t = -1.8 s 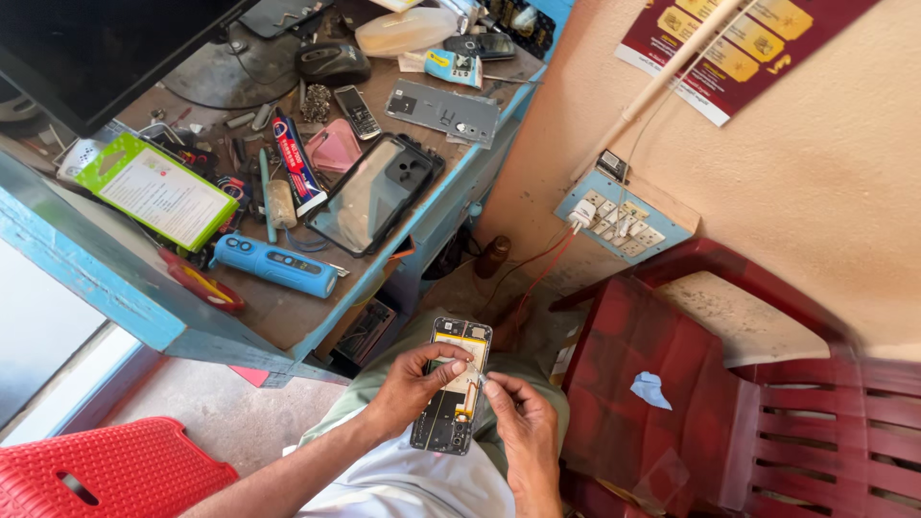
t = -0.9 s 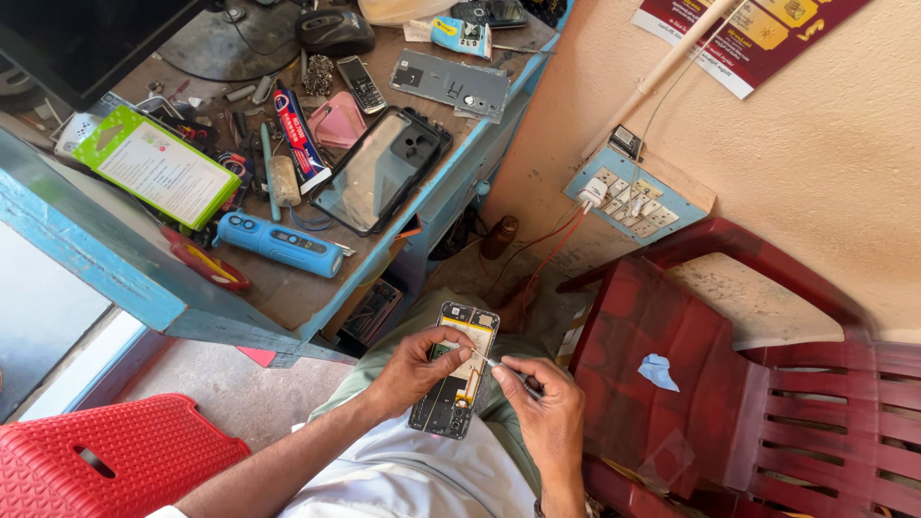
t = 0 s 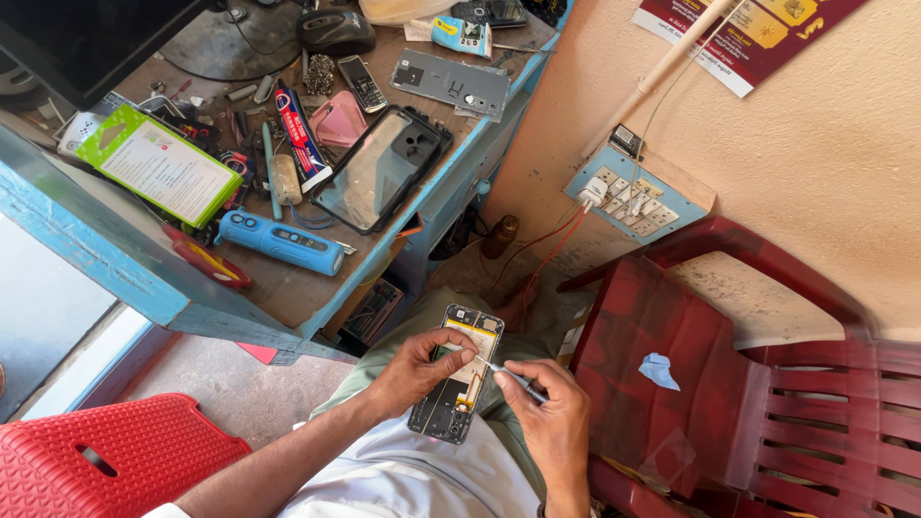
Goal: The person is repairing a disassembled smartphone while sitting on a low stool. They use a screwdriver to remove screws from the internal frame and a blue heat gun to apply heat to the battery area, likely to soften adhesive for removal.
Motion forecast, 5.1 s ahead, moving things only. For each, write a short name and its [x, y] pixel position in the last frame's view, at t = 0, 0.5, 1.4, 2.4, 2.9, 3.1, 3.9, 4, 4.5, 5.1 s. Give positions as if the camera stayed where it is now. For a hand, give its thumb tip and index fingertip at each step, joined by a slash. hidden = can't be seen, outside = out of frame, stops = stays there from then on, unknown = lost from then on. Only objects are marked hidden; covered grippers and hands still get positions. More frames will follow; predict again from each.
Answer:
disassembled smartphone: [456, 374] [455, 376] [455, 377] [456, 354] [456, 350] [456, 351] [457, 341] [458, 338] [443, 356] [447, 354]
small grey screwdriver: [517, 380] [513, 380] [512, 355] [497, 356] [497, 353] [497, 353] [493, 341] [489, 339] [521, 163] [474, 97]
left hand: [468, 355]/[474, 358] [468, 358]/[472, 361] [467, 367]/[480, 358] [458, 372]/[471, 352] [452, 369]/[472, 350] [450, 371]/[473, 350] [442, 367]/[469, 347] [449, 361]/[470, 345] [451, 340]/[460, 333] [448, 349]/[458, 342]
right hand: [500, 377]/[510, 365] [499, 381]/[508, 367] [496, 347]/[507, 337] [481, 357]/[504, 336] [487, 349]/[497, 346] [486, 349]/[498, 342] [491, 338]/[505, 320] [494, 328]/[497, 324] [541, 153]/[522, 152] [464, 93]/[471, 87]

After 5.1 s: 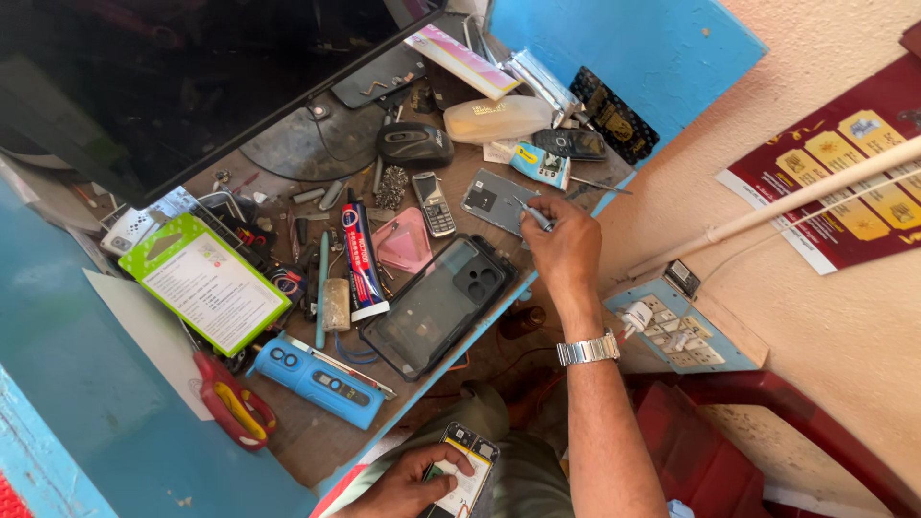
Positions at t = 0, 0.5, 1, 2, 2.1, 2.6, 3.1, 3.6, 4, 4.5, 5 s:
disassembled smartphone: [452, 489] [445, 489] [446, 488] [473, 490] [481, 502] outside outside outside outside outside [501, 516]
small grey screwdriver: [535, 216] [530, 192] [549, 221] [538, 458] [536, 483] outside outside outside outside outside outside
left hand: [453, 484]/[466, 476] [445, 484]/[458, 477] [446, 483]/[457, 475] [483, 460]/[499, 459] [492, 470]/[508, 469] [522, 511]/[530, 514] outside outside outside outside outside/[516, 517]
right hand: [526, 212]/[533, 204] [520, 194]/[529, 189] [533, 220]/[540, 203] [543, 468]/[543, 449] [543, 496]/[541, 476] outside outside outside outside outside outside

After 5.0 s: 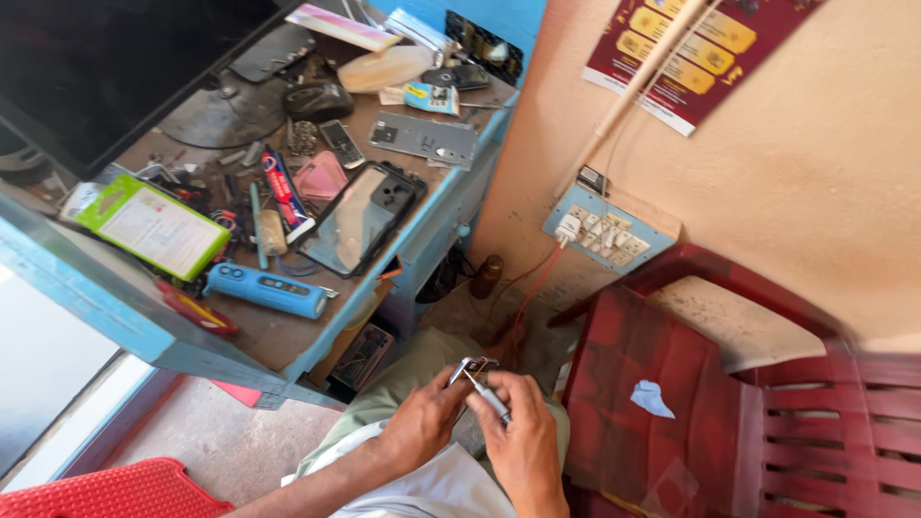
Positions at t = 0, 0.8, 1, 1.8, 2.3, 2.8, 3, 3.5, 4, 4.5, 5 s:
disassembled smartphone: [460, 388] [451, 378] [451, 376] [455, 373] [457, 404] [448, 401] [446, 394] [443, 393] [452, 385] [465, 409] [463, 409]
small grey screwdriver: [488, 396] [477, 386] [477, 386] [483, 381] [507, 307] [446, 146] [443, 147] [453, 147] [500, 373] [505, 410] [512, 412]
left hand: [459, 403]/[472, 386] [440, 399]/[461, 375] [437, 398]/[462, 372] [445, 390]/[471, 364] [466, 389]/[476, 381] [456, 393]/[464, 389] [451, 395]/[458, 389] [449, 387]/[458, 380] [459, 363]/[470, 349] [476, 380]/[485, 377] [472, 379]/[482, 384]
right hand: [476, 395]/[492, 377] [467, 383]/[471, 374] [470, 378]/[475, 375] [475, 378]/[480, 370] [498, 311]/[505, 300] [439, 150]/[444, 136] [438, 153]/[440, 140] [448, 148]/[449, 135] [489, 378]/[491, 357] [490, 410]/[496, 390] [500, 410]/[511, 390]

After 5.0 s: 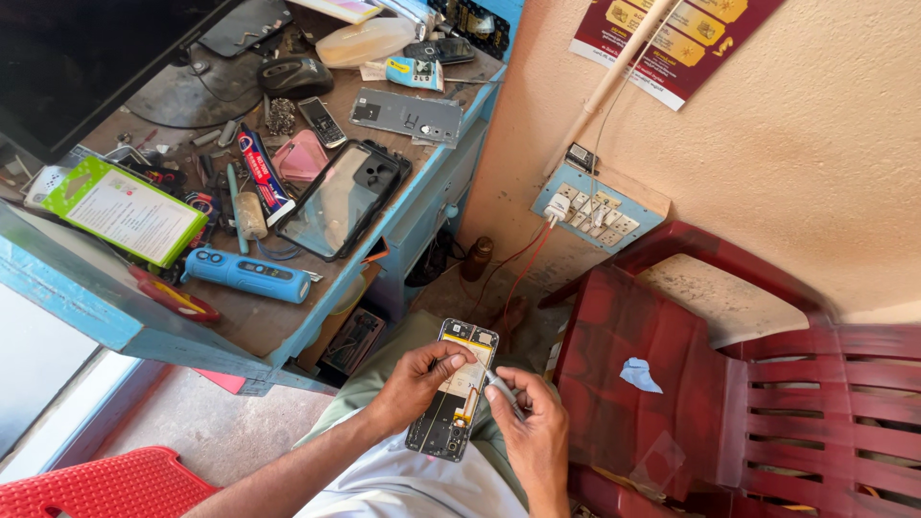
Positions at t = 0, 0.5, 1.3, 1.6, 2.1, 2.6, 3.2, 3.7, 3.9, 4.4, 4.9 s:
disassembled smartphone: [453, 390] [451, 392] [453, 395] [452, 395] [452, 396] [452, 394] [458, 389] [456, 376] stops
small grey screwdriver: [502, 391] [500, 392] [504, 395] [504, 396] [503, 397] [524, 389] [519, 387] [503, 377] stops
left hand: [462, 360]/[472, 365] [461, 363]/[472, 368] [463, 367]/[473, 375] [464, 369]/[472, 375] [463, 369]/[472, 375] [465, 375]/[471, 372] [458, 388]/[474, 378] [445, 390]/[470, 378] [450, 390]/[470, 377] [440, 387]/[467, 378] [440, 385]/[464, 379]
right hand: [490, 390]/[501, 370] [489, 393]/[496, 374] [491, 398]/[498, 376] [492, 397]/[498, 378] [492, 397]/[498, 376] [514, 387]/[523, 370] [510, 381]/[522, 369] [506, 375]/[511, 374] [508, 376]/[510, 372] [505, 377]/[519, 354] [498, 375]/[508, 374]

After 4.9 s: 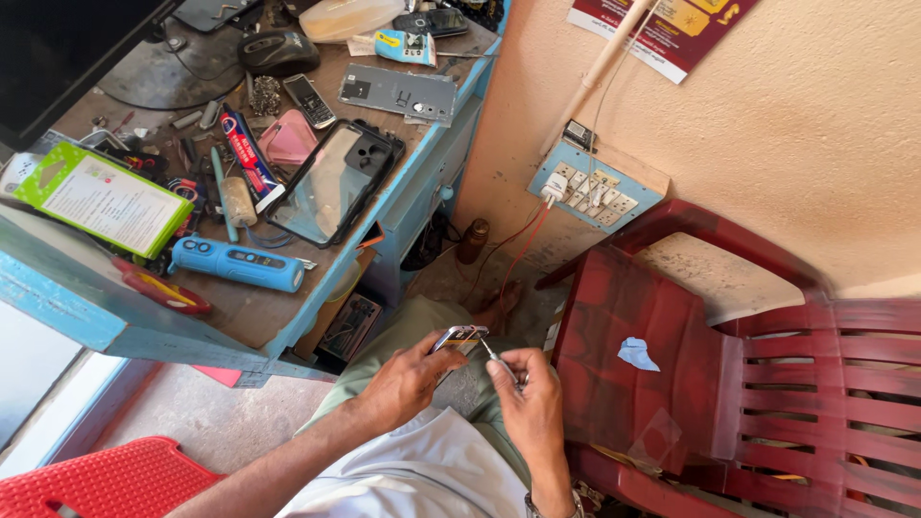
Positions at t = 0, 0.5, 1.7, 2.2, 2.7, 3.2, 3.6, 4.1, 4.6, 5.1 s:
disassembled smartphone: [450, 355] [450, 352] [441, 369] [442, 372] [442, 376] [448, 360] [442, 343] [448, 344] [454, 345] [450, 355]
small grey screwdriver: [501, 364] [494, 360] [496, 373] [497, 375] [499, 360] [492, 360] [482, 348] [483, 344] [483, 342] [487, 361]
left hand: [437, 370]/[460, 362] [437, 368]/[460, 361] [456, 351]/[465, 346] [457, 355]/[465, 350] [458, 358]/[468, 346] [453, 367]/[470, 346] [425, 368]/[459, 336] [424, 341]/[450, 317] [451, 359]/[469, 341] [446, 373]/[469, 351]
right hand: [495, 358]/[505, 356] [497, 357]/[499, 360] [484, 371]/[495, 359] [485, 372]/[495, 361] [487, 357]/[497, 346] [479, 358]/[488, 343] [475, 350]/[485, 343] unknown

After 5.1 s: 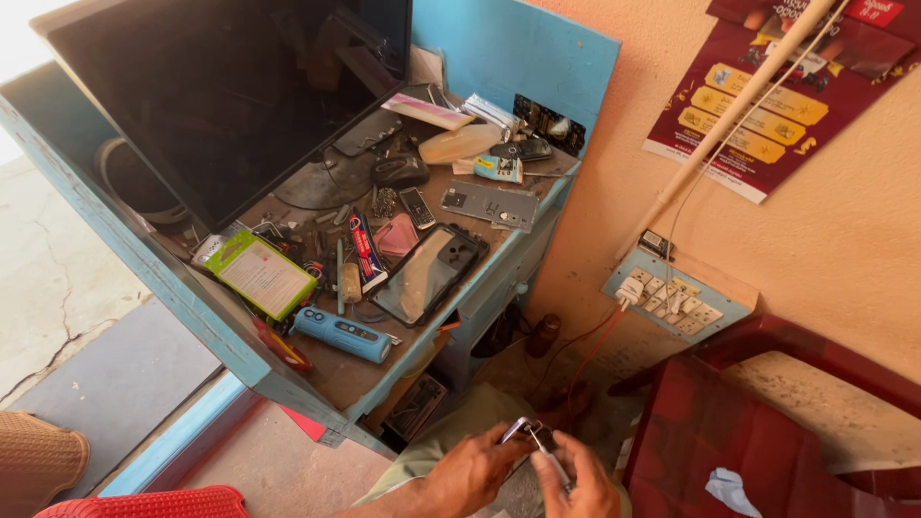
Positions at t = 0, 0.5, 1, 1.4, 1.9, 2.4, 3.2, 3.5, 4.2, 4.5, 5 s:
disassembled smartphone: [515, 446] [512, 450] [510, 451] [502, 465] [509, 479] [504, 462] [508, 424] [547, 453] [511, 462] [507, 487] [487, 470]
small grey screwdriver: [551, 460] [548, 465] [541, 459] [559, 465] [566, 480] [568, 487] [544, 497] [613, 506] [611, 450] [542, 317] [403, 228]
left hand: [509, 465]/[534, 445] [504, 468]/[533, 448] [504, 471]/[530, 449] [514, 455]/[527, 446] [523, 469]/[540, 459] [518, 438]/[530, 426] [507, 392]/[494, 347] [490, 411]/[501, 410] [479, 444]/[502, 451] [469, 455]/[492, 474] [462, 449]/[475, 460]
right hand: [543, 454]/[559, 435] [539, 459]/[549, 449] [537, 454]/[545, 447] [548, 473]/[548, 455] [548, 474]/[558, 467] [551, 480]/[545, 477] [520, 498]/[521, 495] [610, 484]/[606, 490] [606, 438]/[598, 421] [537, 328]/[543, 307] [404, 237]/[400, 217]

